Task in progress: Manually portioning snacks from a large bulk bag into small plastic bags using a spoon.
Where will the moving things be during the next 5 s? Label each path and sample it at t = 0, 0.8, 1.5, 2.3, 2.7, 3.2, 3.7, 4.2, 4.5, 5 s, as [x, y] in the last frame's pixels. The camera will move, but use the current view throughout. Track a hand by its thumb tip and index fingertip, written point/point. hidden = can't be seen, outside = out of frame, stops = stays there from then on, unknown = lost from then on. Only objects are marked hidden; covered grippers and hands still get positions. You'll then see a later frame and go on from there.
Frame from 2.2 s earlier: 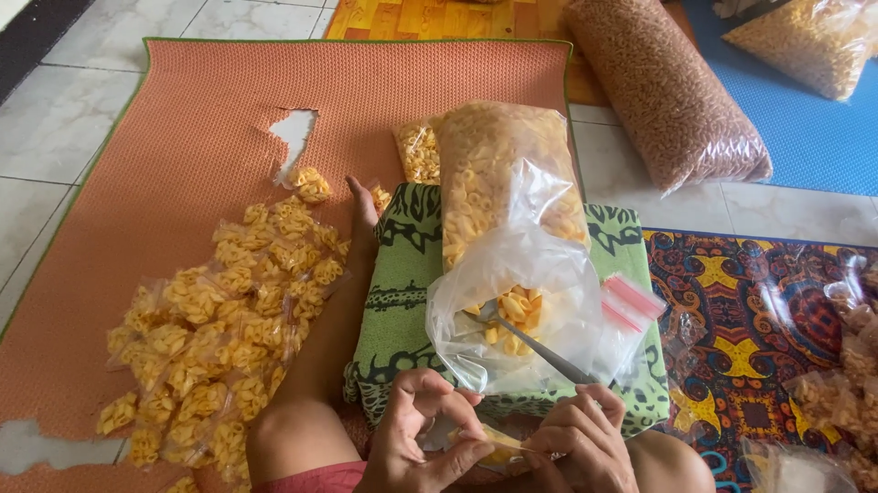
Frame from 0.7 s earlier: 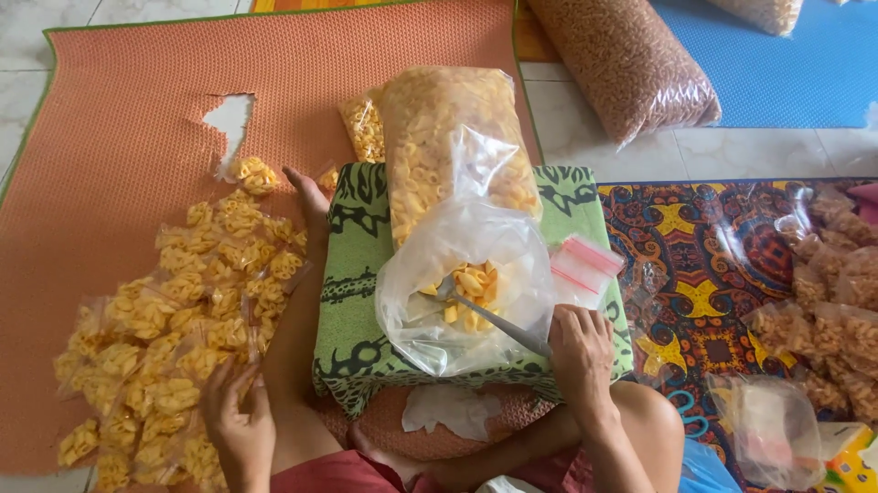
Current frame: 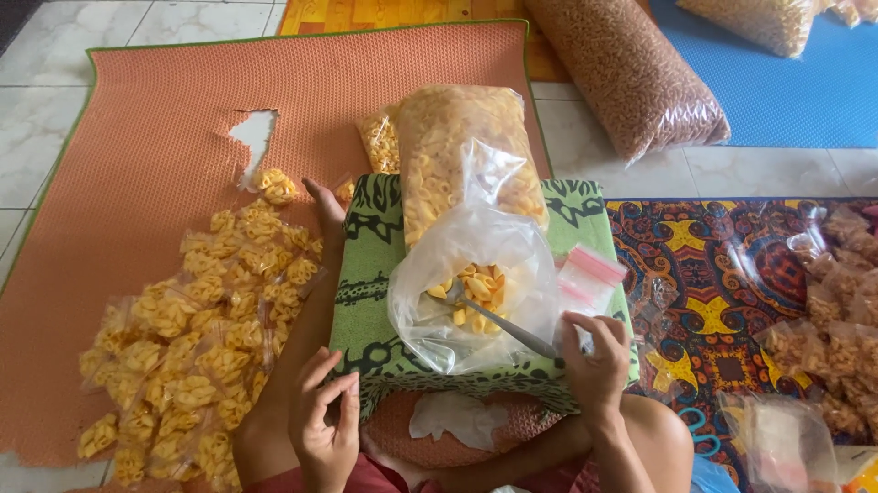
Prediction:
small clear zip bag: [576, 318] [486, 388] [483, 387] [486, 408] [474, 411] [470, 406] [470, 413] [458, 444] [436, 449] [446, 425]
left hand: [360, 385]/[355, 376] [465, 392]/[464, 361] [481, 411]/[452, 378] [477, 436]/[470, 429] [473, 426]/[463, 426] [469, 420]/[465, 411] [453, 414]/[447, 420] [426, 423]/[415, 433] [431, 454]/[444, 429] [470, 464]/[478, 387]
right hand: [568, 328]/[567, 318] [500, 408]/[501, 398] [505, 409]/[509, 391] [472, 441]/[483, 443] [494, 435]/[505, 436] [490, 428]/[490, 406] [483, 422]/[477, 400] [471, 470]/[459, 440] outside/[450, 478] outside/[423, 453]

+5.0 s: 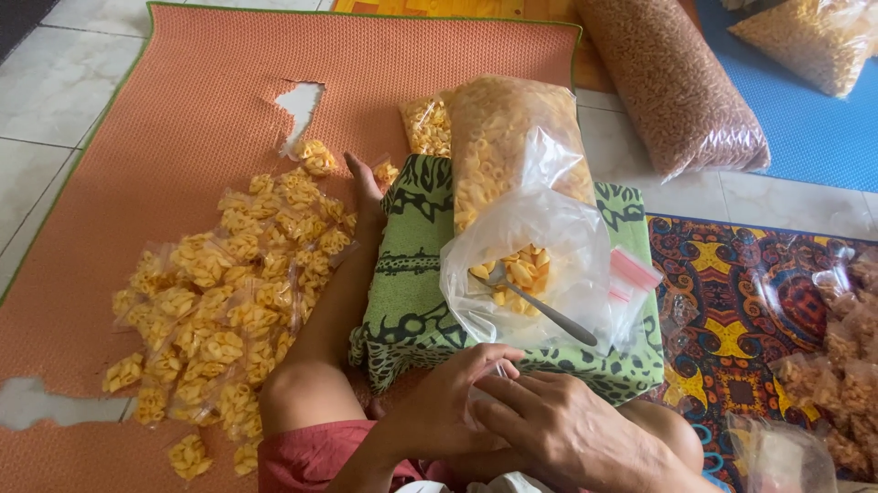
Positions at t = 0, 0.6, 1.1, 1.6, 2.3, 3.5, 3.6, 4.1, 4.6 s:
metal spoon: [538, 304] [538, 304] [520, 295] [541, 301] [535, 321] [528, 403] [517, 413] [546, 314] [536, 316]
small clear zip bag: [488, 392] [472, 380] [482, 362] [467, 377] [439, 365] [448, 370] [447, 370] [452, 372] [443, 369]
left hand: [504, 433]/[518, 363] [510, 402]/[494, 367] [498, 373]/[480, 353] [490, 392]/[466, 375] [479, 381]/[450, 333] [479, 382]/[455, 342] [478, 381]/[455, 340] [484, 386]/[455, 349] [486, 379]/[452, 346]
right hand: [478, 455]/[471, 410] [584, 352]/[615, 302] [535, 330]/[537, 318] [555, 347]/[558, 334] [554, 368]/[555, 353] [553, 483]/[563, 474] [532, 479]/[542, 474] [564, 353]/[568, 349] [568, 355]/[567, 346]

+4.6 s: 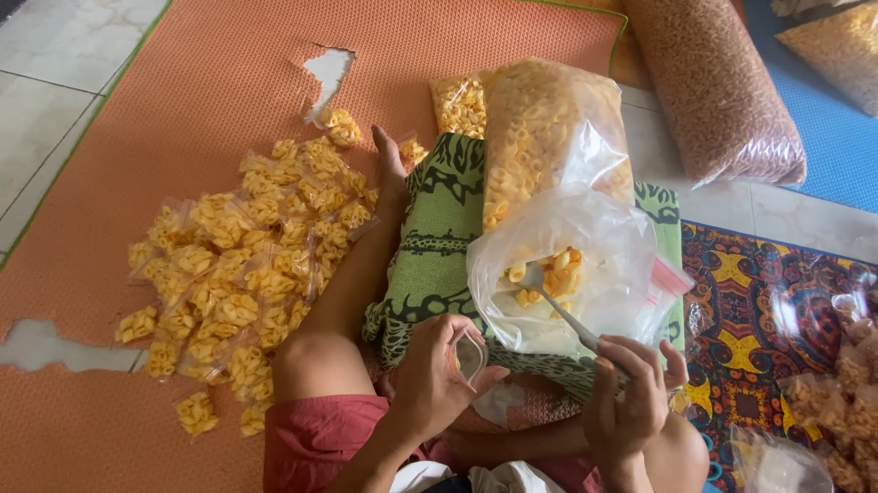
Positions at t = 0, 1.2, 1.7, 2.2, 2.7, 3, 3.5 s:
metal spoon: [565, 315] [595, 362] [548, 318] [586, 335] [587, 422] [536, 419] [504, 419]
small clear zip bag: [466, 359] [469, 358] [467, 365] [474, 377] [473, 362] [483, 374] [485, 378]
left hand: [510, 373]/[477, 337] [505, 375]/[477, 340] [516, 381]/[480, 337] [520, 398]/[491, 347] [499, 376]/[485, 333] [510, 390]/[491, 348] [506, 389]/[493, 352]
right hand: [593, 357]/[594, 348] [627, 428]/[627, 431] [552, 331]/[556, 334] [626, 383]/[629, 379] outside/[682, 465] [562, 453]/[557, 436] [511, 475]/[528, 448]

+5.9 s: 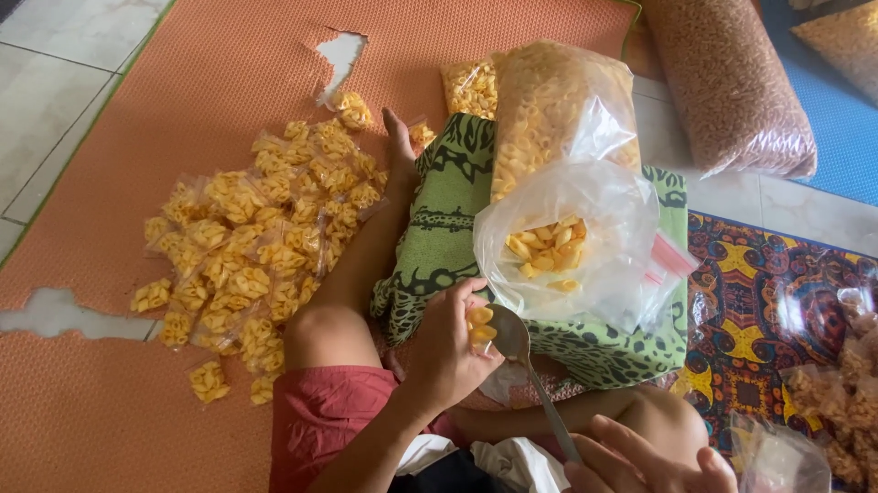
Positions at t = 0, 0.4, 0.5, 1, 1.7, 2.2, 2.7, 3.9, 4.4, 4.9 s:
metal spoon: [539, 390] [570, 359] [602, 304] [575, 266] stops
small clear zip bag: [480, 330] [482, 335] [481, 345] [493, 393] [526, 363] [526, 371] [525, 378] [531, 375] [541, 369] [545, 371]
left hand: [498, 344]/[483, 281] [514, 350]/[485, 283] [517, 362]/[486, 286] [506, 419]/[544, 308] [518, 393]/[520, 345] [527, 406]/[535, 341] [526, 364]/[541, 347] [527, 358]/[532, 351] [546, 390]/[542, 368] [537, 368]/[539, 362]
right hand: [695, 443]/[599, 428] [602, 435]/[574, 435] [621, 382]/[629, 370] [523, 411]/[526, 362] [545, 385]/[559, 350] [535, 394]/[544, 347] [540, 384]/[532, 357] [545, 383]/[542, 367] [560, 391]/[564, 352] [560, 391]/[573, 349]

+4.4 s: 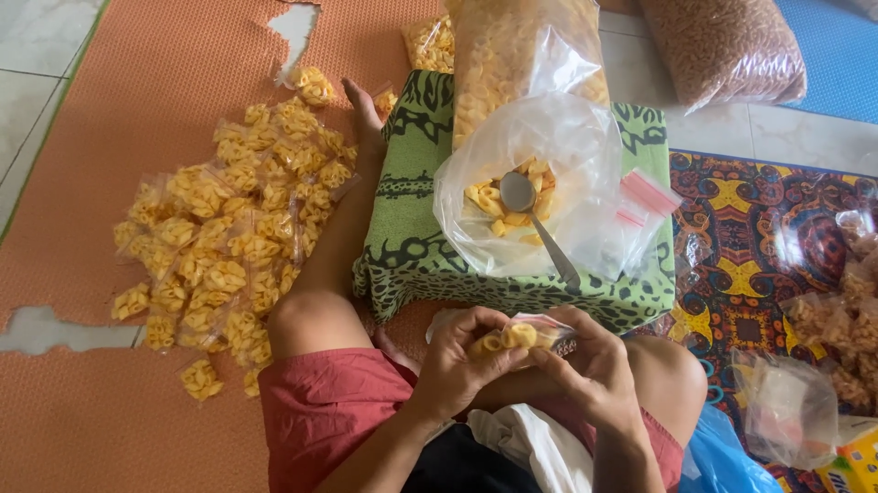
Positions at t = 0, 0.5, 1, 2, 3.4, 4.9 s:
small clear zip bag: [519, 338] [522, 340] [512, 350] [510, 339] [518, 351] [513, 369]
left hand: [523, 359]/[518, 337] [512, 338]/[513, 332] [516, 338]/[517, 332] [492, 324]/[494, 318] [510, 341]/[508, 339] [506, 353]/[501, 355]
right hand: [541, 358]/[542, 318] [540, 358]/[550, 314] [529, 359]/[535, 320] [543, 347]/[546, 347] [529, 355]/[535, 353] [537, 375]/[544, 371]

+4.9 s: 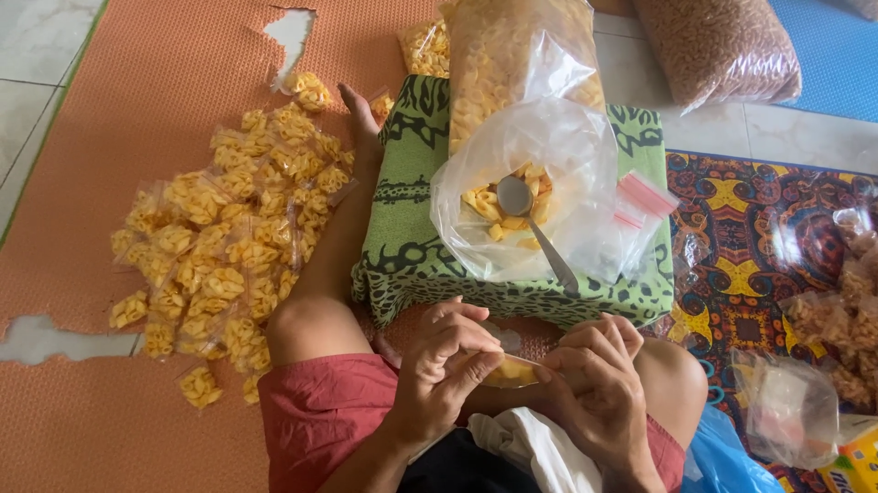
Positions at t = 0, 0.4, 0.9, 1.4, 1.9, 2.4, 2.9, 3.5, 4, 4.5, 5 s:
small clear zip bag: [510, 371] [505, 377] [340, 273] [260, 243] hidden hidden hidden hidden hidden hidden hidden
small clear zip bag: hidden hidden hidden hidden hidden [628, 234] [640, 224] [597, 376] [532, 351] [518, 341] [501, 344]
left hand: [502, 356]/[497, 358] [481, 363]/[478, 370] [321, 263]/[326, 257] [248, 260]/[205, 240] [358, 296]/[339, 276] [393, 314]/[383, 294] [417, 325]/[413, 310] [572, 401]/[550, 347] [535, 358]/[519, 308] [519, 352]/[509, 306] [513, 359]/[511, 311]
right hand: [535, 377]/[542, 373] [521, 389]/[541, 390] [610, 273]/[628, 240] [599, 259]/[596, 254] [615, 238]/[640, 221] [634, 236]/[644, 223] [664, 250]/[670, 219] [633, 358]/[634, 349] [558, 374]/[551, 346] [522, 372]/[531, 341] [509, 374]/[509, 350]

